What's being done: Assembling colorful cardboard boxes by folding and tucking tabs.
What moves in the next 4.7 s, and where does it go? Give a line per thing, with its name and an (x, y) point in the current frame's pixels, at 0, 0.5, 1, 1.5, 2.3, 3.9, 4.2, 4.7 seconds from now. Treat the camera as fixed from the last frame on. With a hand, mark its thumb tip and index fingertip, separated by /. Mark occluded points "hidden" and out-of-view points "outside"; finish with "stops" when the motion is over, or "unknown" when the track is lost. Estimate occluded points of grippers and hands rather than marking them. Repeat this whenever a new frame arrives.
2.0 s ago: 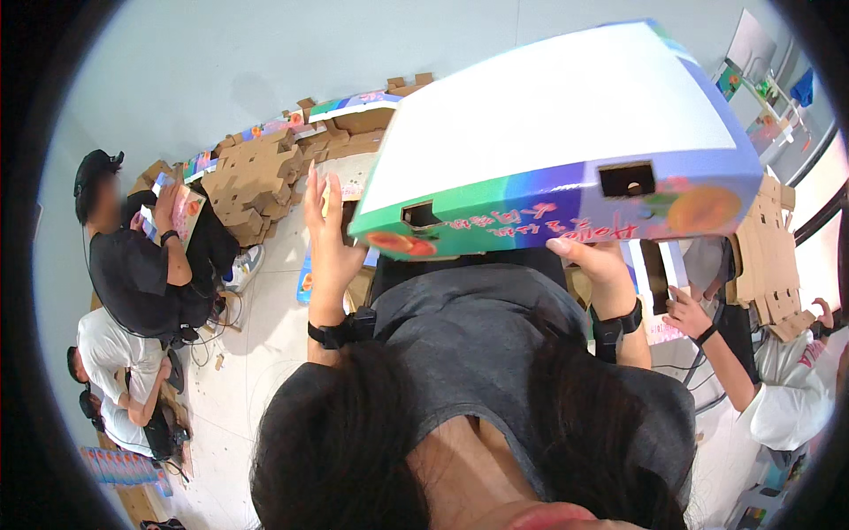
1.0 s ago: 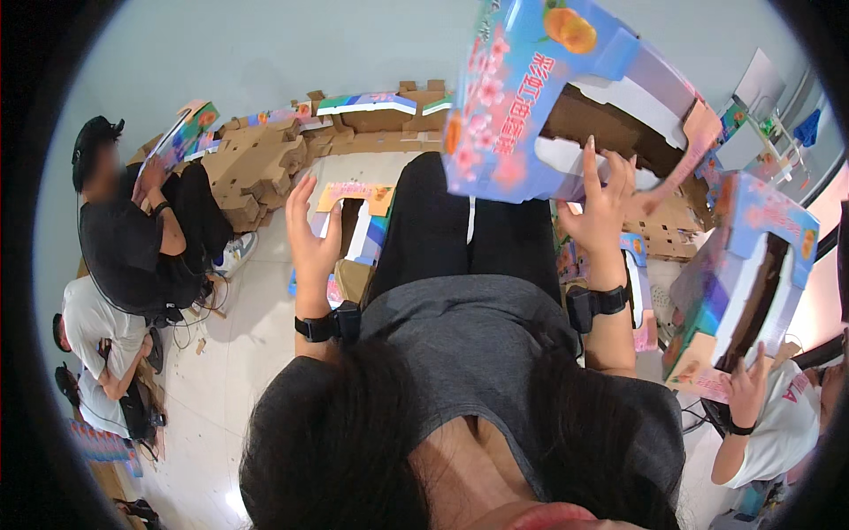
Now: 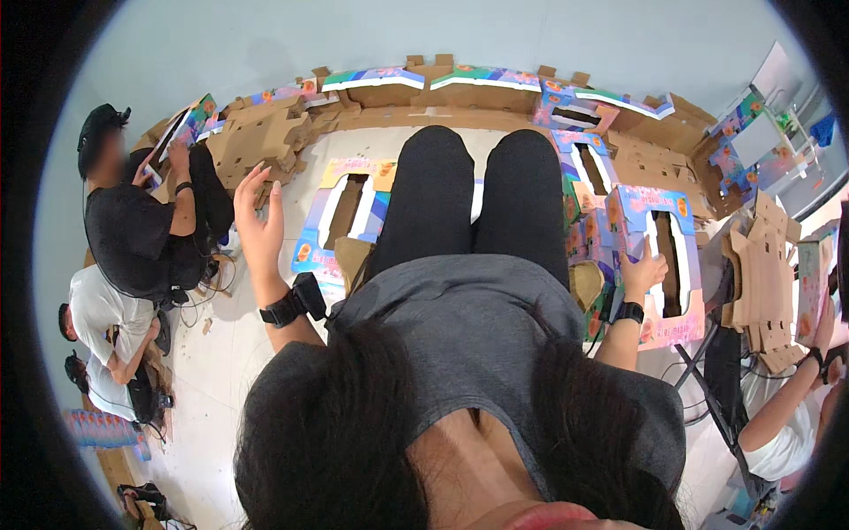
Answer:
blue and pink peach-print cardboard box: (657, 262) (639, 267) (640, 259) (652, 273) stops
blue and yellow peach-print cardboard box: (345, 219) (345, 219) (345, 219) (345, 219) (332, 215) (221, 156) (199, 82) (276, 51)
left hand: (276, 186)/(269, 170) (278, 185)/(273, 172) (323, 250)/(310, 244) (336, 270)/(334, 271) (353, 259)/(345, 244) (281, 216)/(246, 213) (233, 162)/(197, 155) (299, 219)/(252, 183)
right hand: (624, 255)/(647, 236) (613, 258)/(635, 241) (610, 261)/(628, 250) (585, 237)/(587, 224) (529, 235)/(546, 201) (538, 236)/(550, 224) (548, 236)/(558, 223) (599, 192)/(600, 182)

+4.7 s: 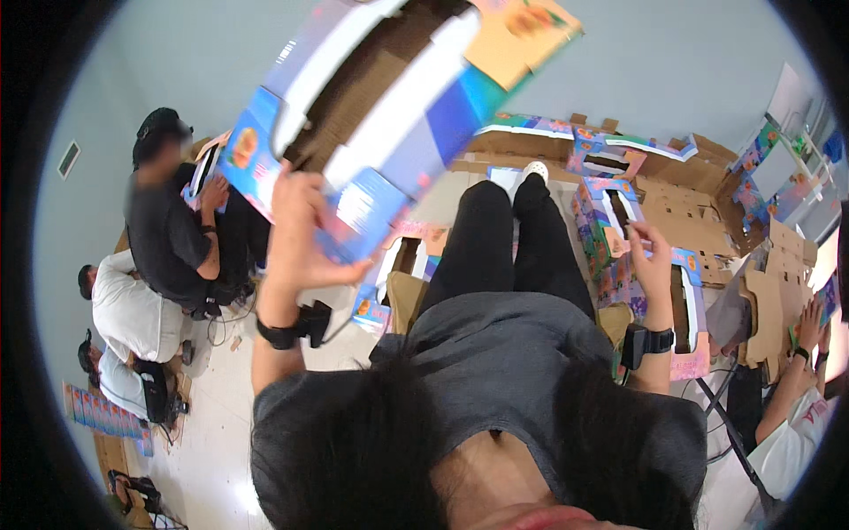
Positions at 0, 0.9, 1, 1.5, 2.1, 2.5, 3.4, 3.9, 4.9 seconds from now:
blue and yellow peach-print cardboard box: (385, 106) (539, 199) (540, 200) (534, 206) (530, 211) (526, 220) (550, 206) (539, 218) (538, 218)
left hand: (364, 252)/(324, 215) (492, 273)/(508, 216) (512, 260)/(519, 206) (517, 236)/(498, 232) (512, 247)/(494, 243) (508, 259)/(494, 251) (487, 257)/(507, 243) (483, 193)/(503, 182) (488, 238)/(531, 238)
right hand: (628, 236)/(629, 226) (559, 233)/(570, 240) (557, 232)/(567, 240) (556, 231)/(572, 239) (553, 244)/(568, 244) (595, 155)/(596, 132) (646, 169)/(650, 159) (626, 167)/(632, 153) (623, 205)/(653, 173)

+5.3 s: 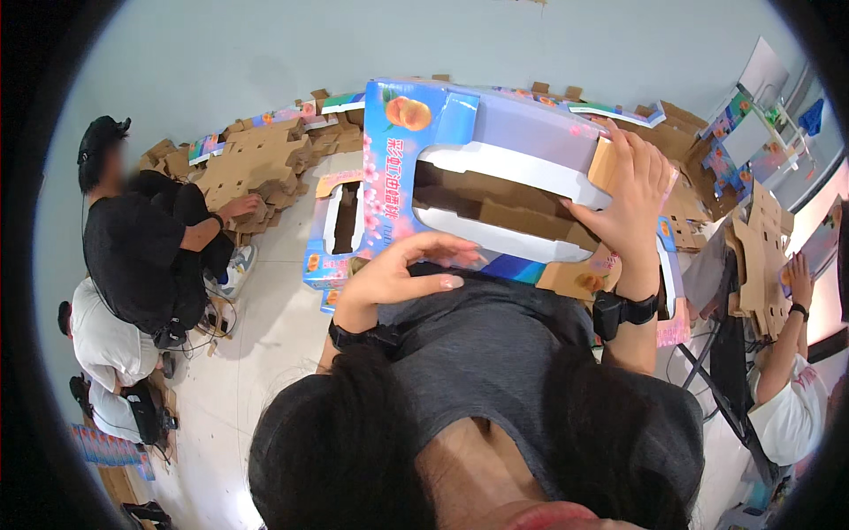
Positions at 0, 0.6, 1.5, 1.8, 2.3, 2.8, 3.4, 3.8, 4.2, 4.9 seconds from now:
blue and yellow peach-print cardboard box: (511, 192) (525, 185) (519, 181) (513, 179) (513, 179) (528, 184) (536, 185) (609, 165) (676, 231) (667, 273)
left hand: (457, 289)/(476, 257) (511, 245)/(512, 207) (538, 269)/(541, 218) (538, 283)/(552, 218) (547, 283)/(557, 227) (549, 262)/(550, 229) (549, 264)/(550, 229) (469, 224)/(467, 198) (341, 207)/(336, 200) (281, 222)/(289, 224)
right hand: (576, 197)/(614, 126) (590, 181)/(598, 120) (591, 176)/(605, 123) (588, 176)/(601, 120) (594, 181)/(610, 127) (589, 184)/(605, 125) (592, 184)/(607, 124) (677, 215)/(717, 184) (717, 267)/(744, 242) (692, 308)/(711, 288)

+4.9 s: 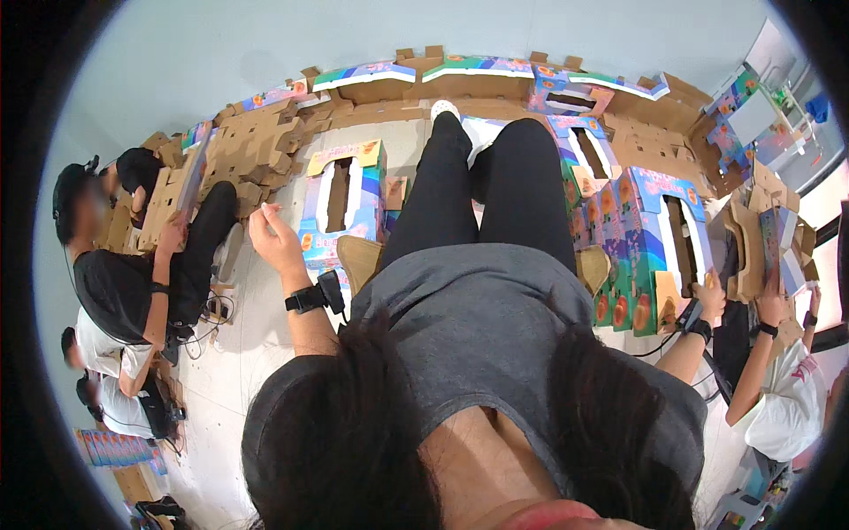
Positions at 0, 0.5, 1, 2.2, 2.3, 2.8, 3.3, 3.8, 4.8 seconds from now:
blue and yellow peach-print cardboard box: (342, 203) (342, 203) (342, 203) (342, 203) (342, 203) (337, 202) (341, 222) (310, 231) (414, 77)
left hand: (267, 207)/(276, 208) (333, 252)/(334, 254) (340, 263)/(338, 263) (346, 227)/(355, 228) (366, 257)/(363, 238) (355, 247)/(341, 227) (357, 262)/(346, 253) (345, 246)/(319, 242) (400, 185)/(359, 168)
right hand: (695, 286)/(715, 268) (705, 273)/(708, 271) (596, 209)/(613, 218) (513, 233)/(536, 236) (516, 233)/(538, 238) (515, 232)/(537, 237) (521, 229)/(544, 237) (517, 227)/(540, 233) (582, 200)/(570, 150)

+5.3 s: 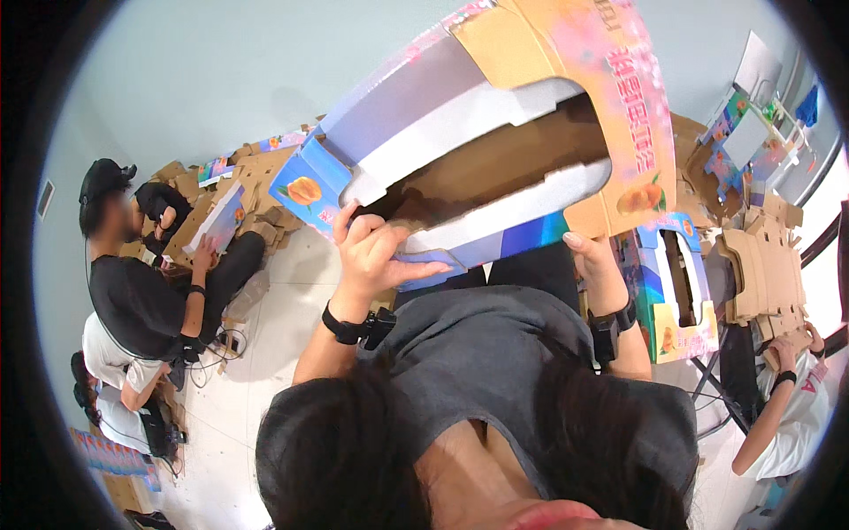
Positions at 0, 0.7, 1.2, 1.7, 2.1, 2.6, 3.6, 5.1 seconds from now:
blue and yellow peach-print cardboard box: (484, 152) (518, 155) (469, 195) (523, 158) (540, 168) (554, 166) (566, 163) (548, 158)
left hand: (446, 262)/(405, 238) (418, 278)/(306, 215) (362, 292)/(312, 179) (417, 277)/(412, 227) (453, 235)/(416, 152) (456, 209)/(417, 129) (477, 203)/(415, 112) (465, 260)/(445, 186)
right hand: (563, 238)/(566, 201) (570, 276)/(565, 240) (552, 296)/(550, 235) (649, 242)/(631, 177) (662, 215)/(644, 166) (684, 201)/(664, 151) (678, 199)/(649, 158) (664, 221)/(648, 181)

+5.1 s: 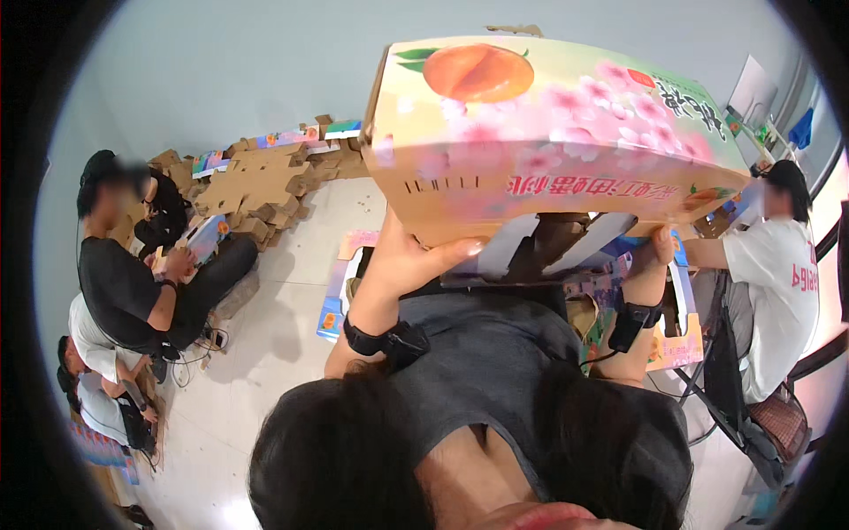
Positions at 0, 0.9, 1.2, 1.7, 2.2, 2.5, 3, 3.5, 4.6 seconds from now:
blue and yellow peach-print cardboard box: (550, 166) (545, 150) (525, 155) (507, 154) (472, 159) (460, 169) (432, 173) (422, 179) (475, 198)
left hand: (468, 257)/(450, 187) (469, 273)/(452, 201) (466, 270)/(449, 203) (460, 268)/(447, 208) (387, 237)/(368, 168) (364, 226)/(355, 181) (345, 230)/(346, 193) (321, 212)/(334, 192) (300, 219)/(319, 190)
right hand: (655, 229)/(641, 193) (626, 256)/(622, 186) (586, 262)/(586, 203) (579, 253)/(583, 196) (567, 250)/(573, 184) (568, 259)/(569, 187) (578, 265)/(580, 187) (555, 246)/(554, 213) (602, 255)/(602, 217)

